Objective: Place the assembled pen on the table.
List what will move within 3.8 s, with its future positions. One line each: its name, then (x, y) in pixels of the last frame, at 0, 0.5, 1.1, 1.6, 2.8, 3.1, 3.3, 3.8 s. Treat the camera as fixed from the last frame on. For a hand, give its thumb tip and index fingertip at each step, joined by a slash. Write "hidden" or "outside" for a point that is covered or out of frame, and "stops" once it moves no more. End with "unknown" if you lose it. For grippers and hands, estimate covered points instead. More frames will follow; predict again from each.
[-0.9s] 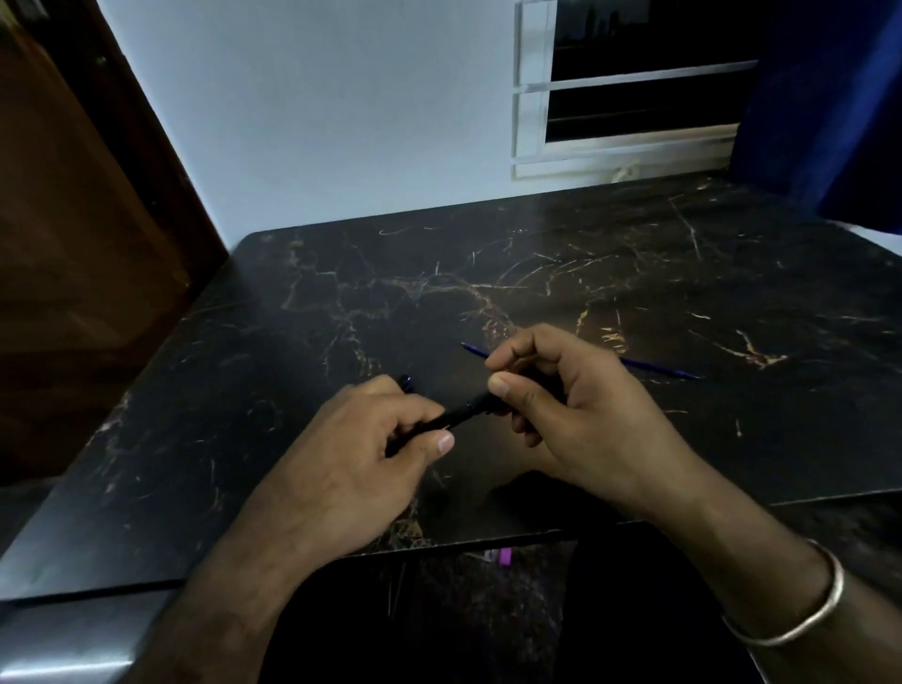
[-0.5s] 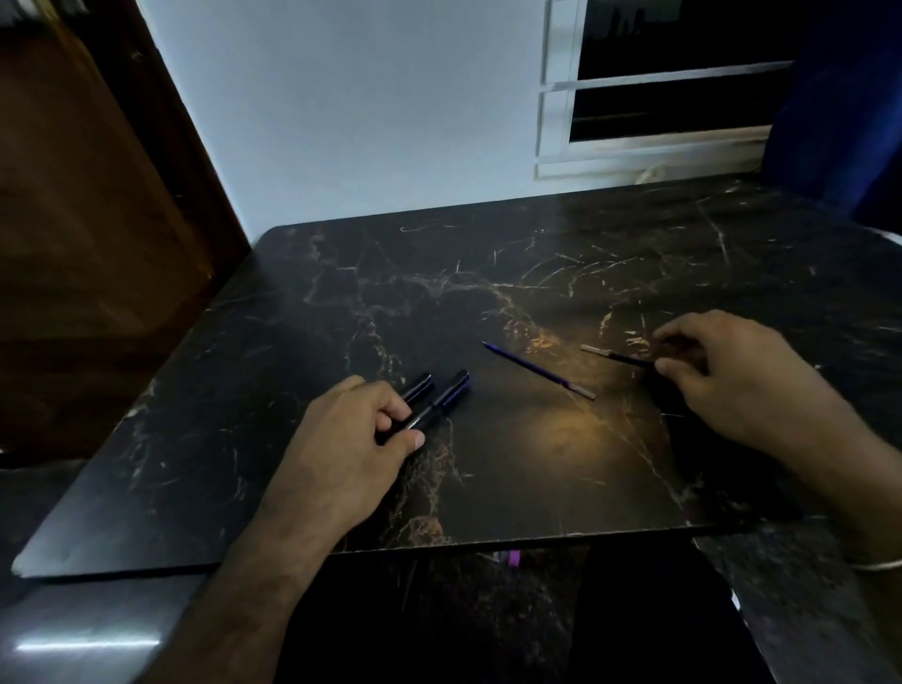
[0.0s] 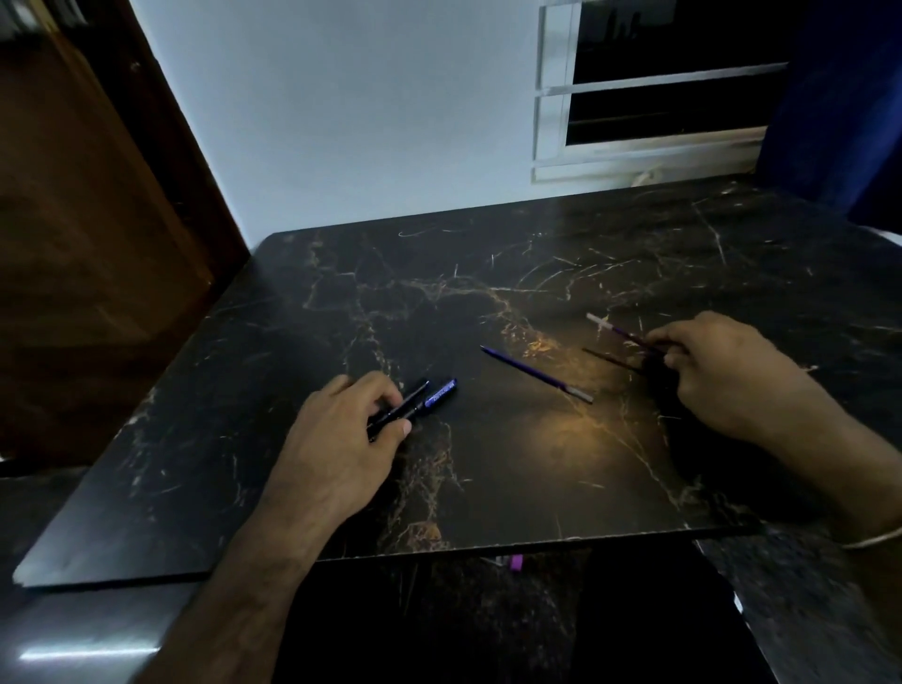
black pen with blue clip: (417, 409) (441, 397) (441, 400) (438, 399) (475, 361) stops
black capped pen: (397, 409) hidden hidden (418, 404) (457, 356) (463, 349) (461, 357) (461, 357)
blue pen refill: (634, 338) (586, 339) hidden hidden hidden (572, 357) (571, 360) hidden
blue pen refill: (537, 374) (537, 374) (537, 374) (543, 367) (575, 365) (564, 365) stops
left hand: (413, 418)/(410, 402) (457, 396)/(459, 357) (474, 396)/(454, 343) (434, 443)/(423, 376) (511, 388)/(489, 347) (519, 391)/(493, 335) (514, 427)/(489, 349) (507, 412)/(488, 342)
right hand: (660, 356)/(635, 334) (598, 346)/(582, 338) (498, 371)/(495, 322) (552, 371)/(544, 366) (557, 352)/(560, 344) (550, 352)/(558, 346) (549, 356)/(555, 339) (539, 358)/(541, 340)

